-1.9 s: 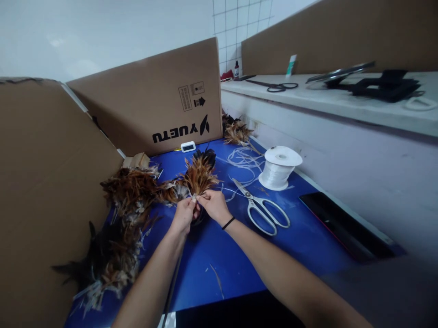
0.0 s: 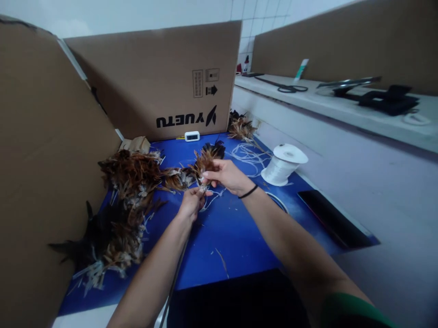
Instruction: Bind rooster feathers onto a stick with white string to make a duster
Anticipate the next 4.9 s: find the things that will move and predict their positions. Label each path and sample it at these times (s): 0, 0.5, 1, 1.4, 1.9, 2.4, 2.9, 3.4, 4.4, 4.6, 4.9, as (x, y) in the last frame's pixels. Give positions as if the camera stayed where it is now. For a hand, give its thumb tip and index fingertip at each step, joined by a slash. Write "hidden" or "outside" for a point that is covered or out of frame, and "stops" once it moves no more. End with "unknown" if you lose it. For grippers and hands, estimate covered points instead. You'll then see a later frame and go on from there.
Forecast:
feather duster on a stick: (207, 164) (213, 168) (213, 168) (214, 168) (214, 168) (207, 166) (210, 166) (211, 165) (221, 161) (223, 160) (225, 156)
white binding string: (214, 195) hidden hidden hidden hidden (211, 189) (209, 189) (210, 186) hidden hidden hidden
small brown feather tuft: (204, 169) (211, 180) (212, 180) (212, 180) hidden hidden hidden hidden hidden hidden hidden
left hand: (209, 186)/(211, 193) (212, 187)/(213, 195) (213, 189)/(214, 194) (213, 189)/(213, 195) (215, 188)/(211, 195) (208, 187)/(208, 194) (209, 188)/(207, 195) (203, 191)/(207, 195) (207, 189)/(204, 180) (210, 190)/(206, 178) (216, 184)/(214, 175)
right hand: (201, 175)/(203, 173) (209, 187)/(210, 184) (211, 188)/(212, 185) (209, 188)/(211, 184) (208, 187)/(211, 184) (209, 195)/(208, 190) (209, 189)/(207, 193) (205, 187)/(209, 192) (213, 180)/(213, 184) (216, 178)/(214, 180) (218, 176)/(216, 180)

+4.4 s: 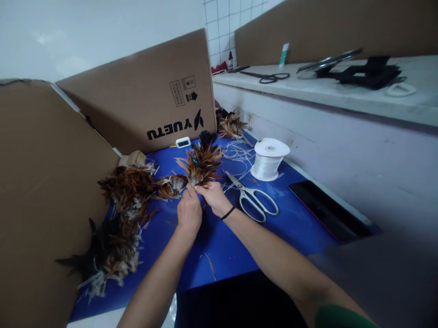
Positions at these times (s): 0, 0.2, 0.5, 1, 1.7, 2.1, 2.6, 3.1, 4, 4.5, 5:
feather duster on a stick: (201, 167) (202, 166) (202, 162) (200, 162) (196, 168) (196, 169) (193, 172) (192, 172) (202, 211) (219, 231) (193, 193)
white binding string: hidden hidden hidden (195, 182) (192, 188) (193, 190) (193, 194) (194, 193) (184, 207) (194, 222) (193, 225)
left hand: (191, 195)/(190, 186) (194, 195)/(191, 184) (196, 190)/(195, 181) (195, 185)/(196, 183) (194, 188)/(196, 197) (193, 189)/(195, 199) (191, 190)/(192, 200) (189, 193)/(190, 202) (187, 222)/(186, 231) (193, 240)/(188, 258) (175, 219)/(174, 233)
right hand: (193, 187)/(195, 190) (194, 184)/(194, 186) (196, 182)/(196, 186) (196, 181)/(197, 186) (193, 187)/(196, 195) (192, 189)/(196, 195) (195, 194)/(194, 196) (199, 189)/(199, 192) (186, 202)/(186, 205) (191, 200)/(193, 201) (190, 204)/(200, 211)

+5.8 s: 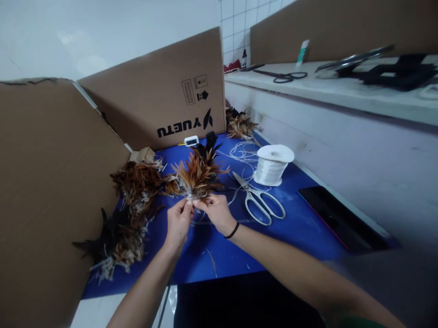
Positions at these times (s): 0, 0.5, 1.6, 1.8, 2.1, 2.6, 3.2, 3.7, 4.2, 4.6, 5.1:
feather duster on a stick: (197, 178) (197, 172) (205, 166) (208, 168) (208, 172) (195, 171) (192, 173) (195, 171) (200, 172) (203, 173) (205, 173)
white binding string: (198, 210) (197, 195) (204, 189) (206, 191) (209, 194) (201, 202) (201, 202) (201, 202) (201, 202) (201, 202) hidden
reddish-brown feather tuft: hidden hidden hidden hidden hidden hidden (133, 222) (162, 202) (202, 182) stops
left hand: (193, 199)/(195, 207) (192, 200)/(193, 192) (202, 187)/(205, 199) (204, 188)/(205, 198) (205, 190)/(207, 200) (196, 187)/(194, 195) (194, 190)/(194, 194) (195, 190)/(194, 192) (198, 192)/(198, 195) (200, 193)/(202, 196) (204, 196)/(202, 198)
right hand: (195, 201)/(197, 205) (194, 194)/(194, 200) (203, 190)/(206, 196) (205, 191)/(207, 196) (208, 193)/(212, 197) (153, 225)/(154, 228) (141, 238)/(141, 237) (161, 222)/(164, 221) (198, 193)/(203, 193) (202, 192)/(204, 194) (201, 192)/(204, 190)

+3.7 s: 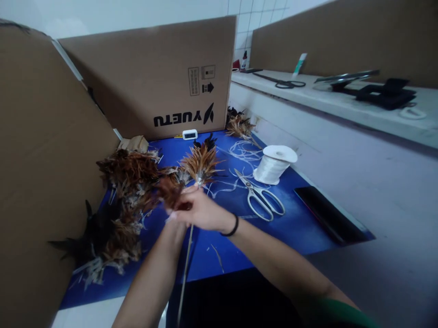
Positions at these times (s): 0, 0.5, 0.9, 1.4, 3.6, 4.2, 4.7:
feather duster on a stick: (201, 164) (208, 166) (210, 167) (212, 167) hidden (210, 166) (213, 164)
reddish-brown feather tuft: (170, 195) (210, 176) (212, 176) (212, 176) hidden hidden hidden
dark brown feather tuft: hidden hidden hidden hidden (185, 179) (209, 178) (208, 179)
left hand: (198, 184)/(197, 186) (205, 187)/(203, 190) (207, 187)/(207, 191) (211, 190)/(208, 192) unknown
right hand: (170, 217)/(172, 216) (206, 187)/(209, 187) (209, 187)/(209, 189) (207, 186)/(209, 185) (182, 193)/(187, 194) (206, 184)/(208, 182) (209, 184)/(209, 185)

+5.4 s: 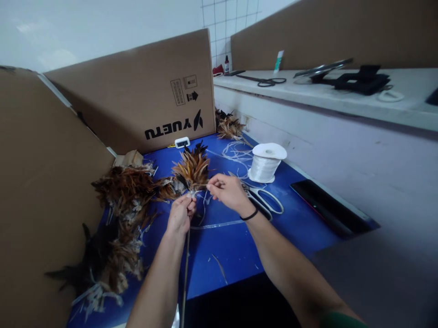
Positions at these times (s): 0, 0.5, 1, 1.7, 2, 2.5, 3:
feather duster on a stick: (192, 172) (192, 171) (198, 170) (195, 162) (196, 159) (202, 159) (204, 161)
white binding string: (205, 191) (200, 196) (203, 205) (205, 206) stops
left hand: (196, 194)/(194, 200) (195, 196)/(193, 199) (197, 196)/(199, 202) (195, 194)/(196, 188) (197, 192)/(199, 187) (199, 195)/(195, 184) (197, 193)/(195, 183)
right hand: (207, 187)/(207, 188) (198, 194)/(198, 200) (198, 192)/(198, 199) (194, 186)/(196, 194) (199, 185)/(199, 192) (197, 184)/(208, 198) (199, 185)/(210, 198)

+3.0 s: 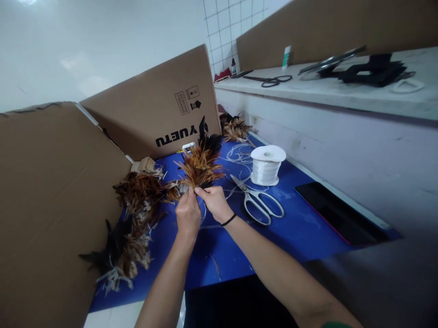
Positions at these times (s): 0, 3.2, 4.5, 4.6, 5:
left hand: (194, 195)/(194, 187) (193, 197)/(195, 198) (194, 190)/(196, 194) (195, 191)/(195, 194) (198, 192)/(198, 199)
right hand: (195, 188)/(206, 200) (197, 198)/(197, 202) (197, 190)/(199, 199) stops

